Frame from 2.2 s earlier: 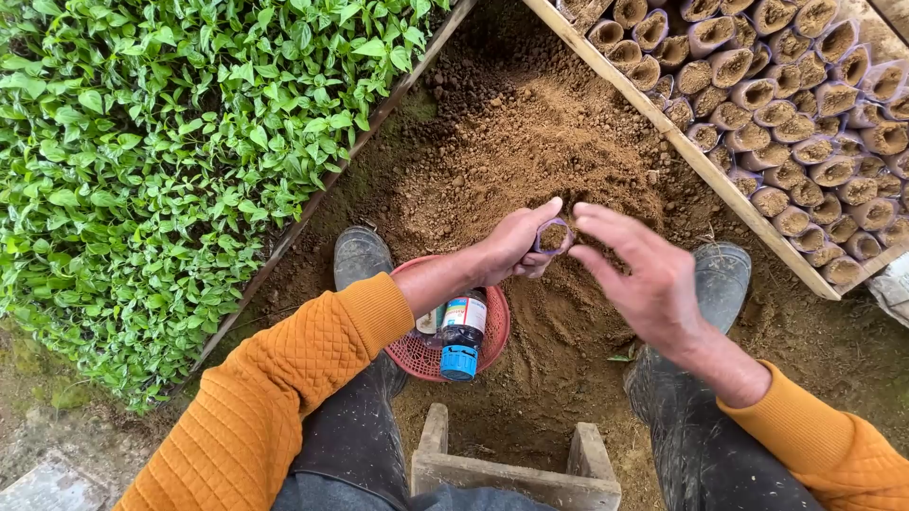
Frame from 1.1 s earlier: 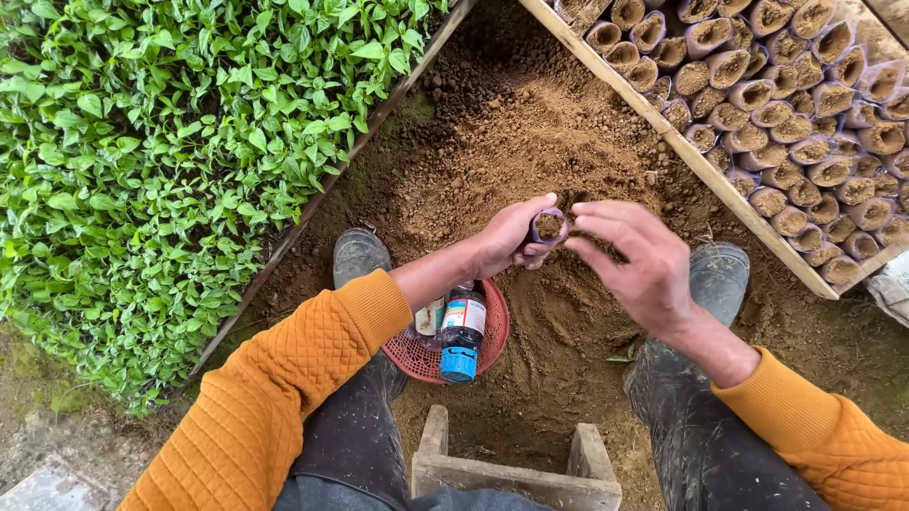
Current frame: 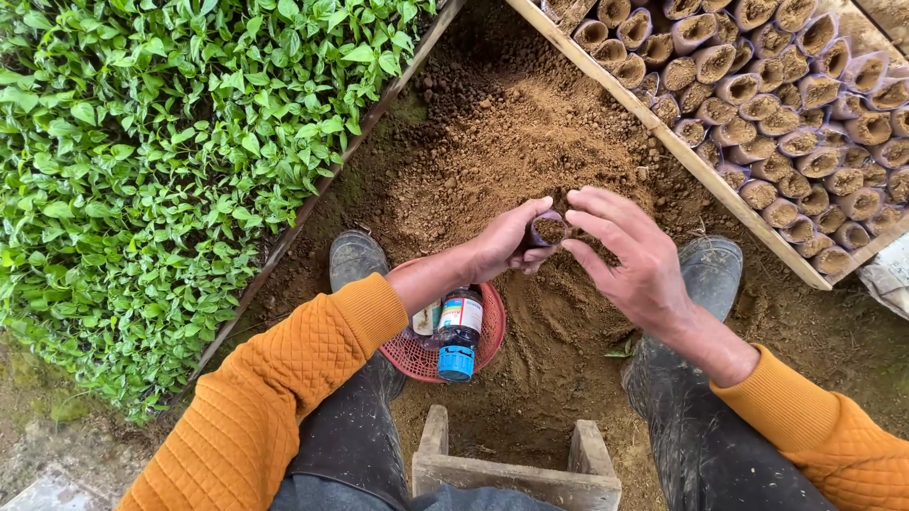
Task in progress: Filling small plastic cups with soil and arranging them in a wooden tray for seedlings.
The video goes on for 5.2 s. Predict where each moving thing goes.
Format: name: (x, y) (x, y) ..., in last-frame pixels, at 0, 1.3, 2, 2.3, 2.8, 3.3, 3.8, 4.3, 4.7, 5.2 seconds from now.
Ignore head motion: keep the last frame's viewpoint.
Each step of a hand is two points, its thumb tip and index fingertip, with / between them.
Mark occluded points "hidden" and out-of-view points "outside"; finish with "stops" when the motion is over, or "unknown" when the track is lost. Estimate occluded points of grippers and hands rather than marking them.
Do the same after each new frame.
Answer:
small purple plastic seedling cup filled with soil: (548, 230) (514, 206) (516, 205) (525, 208) (544, 216) (540, 225) (541, 231) (539, 230) (528, 213) (509, 199)
left hand: (547, 200)/(562, 230) (525, 174)/(538, 202) (522, 173)/(533, 202) (528, 180)/(544, 203) (548, 188)/(562, 212) (546, 197)/(558, 222) (550, 203)/(555, 231) (546, 204)/(559, 226) (530, 181)/(548, 206) (510, 168)/(528, 196)
right hand: (567, 242)/(564, 216) (575, 264)/(559, 241) (575, 243)/(555, 231) (569, 230)/(562, 228) (560, 227)/(551, 208) (538, 263)/(535, 218) (542, 264)/(532, 221) (548, 264)/(538, 218) (556, 253)/(550, 201) (571, 250)/(554, 244)

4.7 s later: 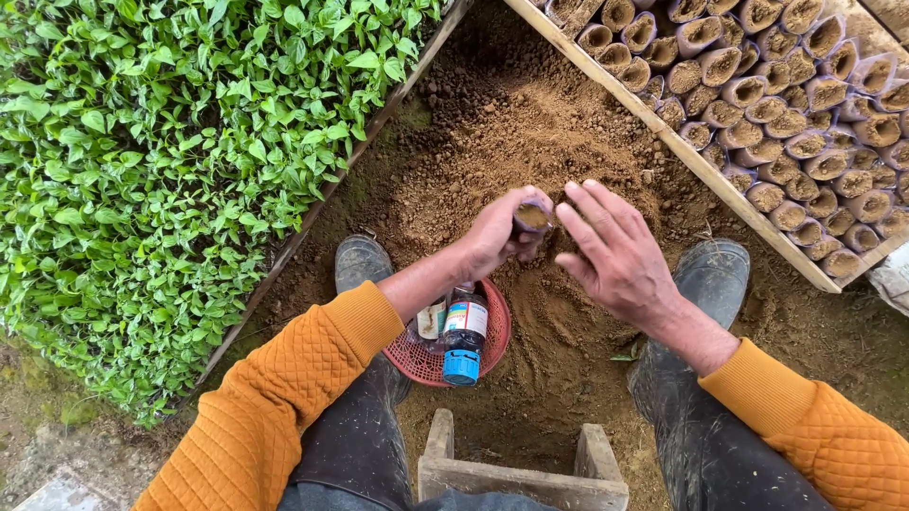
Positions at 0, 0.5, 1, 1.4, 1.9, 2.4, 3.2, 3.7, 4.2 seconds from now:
small purple plastic seedling cup filled with soil: (531, 217) (512, 203) (527, 215) (557, 234) stops
left hand: (532, 185)/(551, 210) (513, 172)/(531, 200) (527, 185)/(543, 210) (561, 204)/(570, 230) (557, 212)/(569, 232) (567, 215)/(573, 243) (568, 208)/(586, 235) (568, 207)/(575, 236) (566, 210)/(579, 232)
right hand: (559, 257)/(553, 205) (575, 253)/(558, 247) (600, 226)/(576, 206) (580, 249)/(567, 224) (608, 227)/(593, 208) (602, 239)/(584, 202) (561, 283)/(545, 242) (566, 276)/(553, 230) (563, 284)/(553, 238)

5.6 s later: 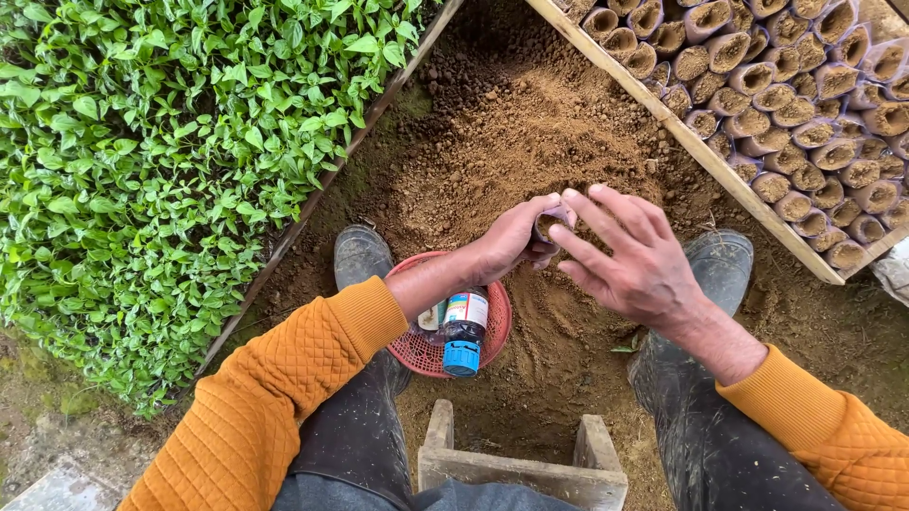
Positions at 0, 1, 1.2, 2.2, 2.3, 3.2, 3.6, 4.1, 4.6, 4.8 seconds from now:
small purple plastic seedling cup filled with soil: (551, 227) (552, 232) (550, 233) (539, 235) (536, 236) (696, 180) outside outside outside (907, 59)
left hand: (562, 195)/(571, 220) (567, 201)/(579, 225) (562, 196)/(577, 225) (512, 170)/(566, 245) (512, 172)/(559, 246) (561, 234)/(562, 181) (556, 251)/(552, 170) stops
right hand: (561, 269)/(546, 229) (557, 274)/(542, 235) (571, 267)/(558, 220) (573, 247)/(529, 234) (568, 246)/(528, 236) (684, 189)/(665, 169) outside (890, 57)/(885, 37) outside/(888, 44) (905, 51)/(888, 46)

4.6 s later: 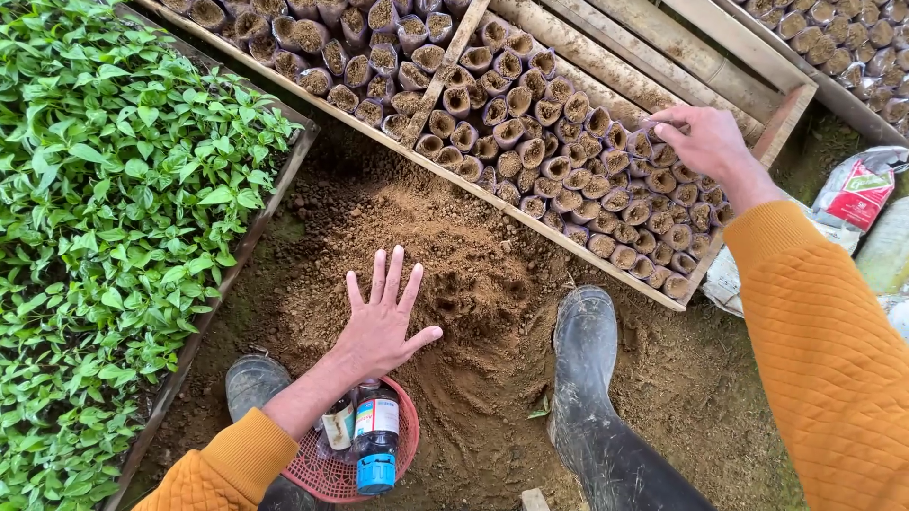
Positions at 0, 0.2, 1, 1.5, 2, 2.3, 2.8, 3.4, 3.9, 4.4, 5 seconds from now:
left hand: (442, 329)/(419, 261) (442, 329)/(419, 261) (415, 321)/(388, 274) (367, 319)/(382, 286) (359, 452)/(360, 425) (353, 430)/(353, 412) (345, 449)/(344, 430) (336, 433)/(329, 444) (341, 439)/(333, 450) (334, 435)/(327, 444) (332, 438)/(330, 449)
right hand: (657, 126)/(644, 125) (655, 128)/(644, 126) (500, 359)/(499, 356) (465, 357)/(443, 352) (474, 397)/(447, 363) (464, 411)/(440, 388) (433, 381)/(408, 366) (489, 382)/(445, 375) (523, 378)/(486, 372) (515, 372)/(478, 373) (481, 327)/(475, 323)

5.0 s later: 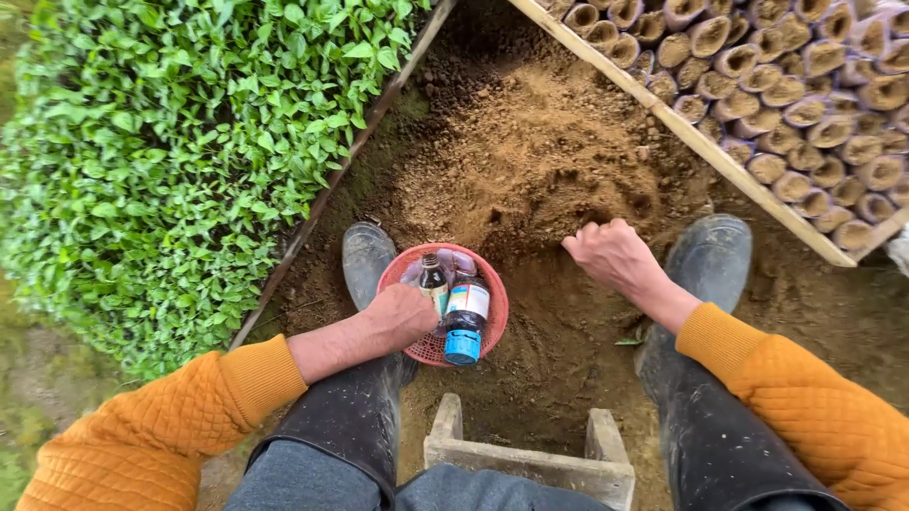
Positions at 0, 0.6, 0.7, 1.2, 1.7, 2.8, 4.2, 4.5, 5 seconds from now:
small translucent plastic seedling sleeve: hidden (507, 247) (517, 241) (556, 222) (554, 223) (555, 228) hidden (488, 192) (526, 222)
left hand: (421, 312)/(418, 322) (497, 242)/(492, 256) (506, 238)/(504, 248) (543, 227)/(539, 224) (540, 199)/(545, 193) (546, 217)/(541, 192) (545, 219)/(538, 145) (530, 267)/(495, 222) (548, 290)/(499, 258)
right hand: (583, 243)/(576, 239) (580, 257)/(555, 243) (571, 270)/(551, 250) (566, 232)/(563, 227) (569, 228)/(569, 230) (574, 227)/(567, 217) (559, 244)/(556, 216) (539, 290)/(523, 276) (576, 207)/(567, 190)

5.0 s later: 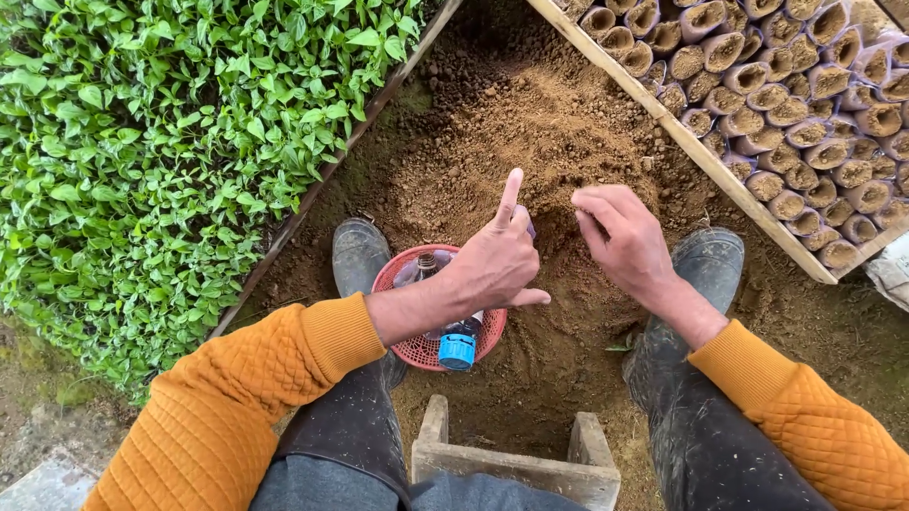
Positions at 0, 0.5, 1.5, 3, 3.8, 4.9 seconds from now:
small translucent plastic seedling sleeve: (527, 227) (539, 220) (540, 212) (531, 216) (522, 218) (486, 212)
left hand: (547, 297)/(498, 262) (559, 286)/(516, 253) (552, 273)/(521, 243) (554, 280)/(520, 259) (546, 289)/(505, 268) (501, 289)/(467, 263)
right hand: (577, 214)/(570, 196) (576, 199)/(568, 192) (589, 205)/(582, 187) (568, 191)/(586, 212) (568, 206)/(556, 198) (553, 234)/(535, 220)

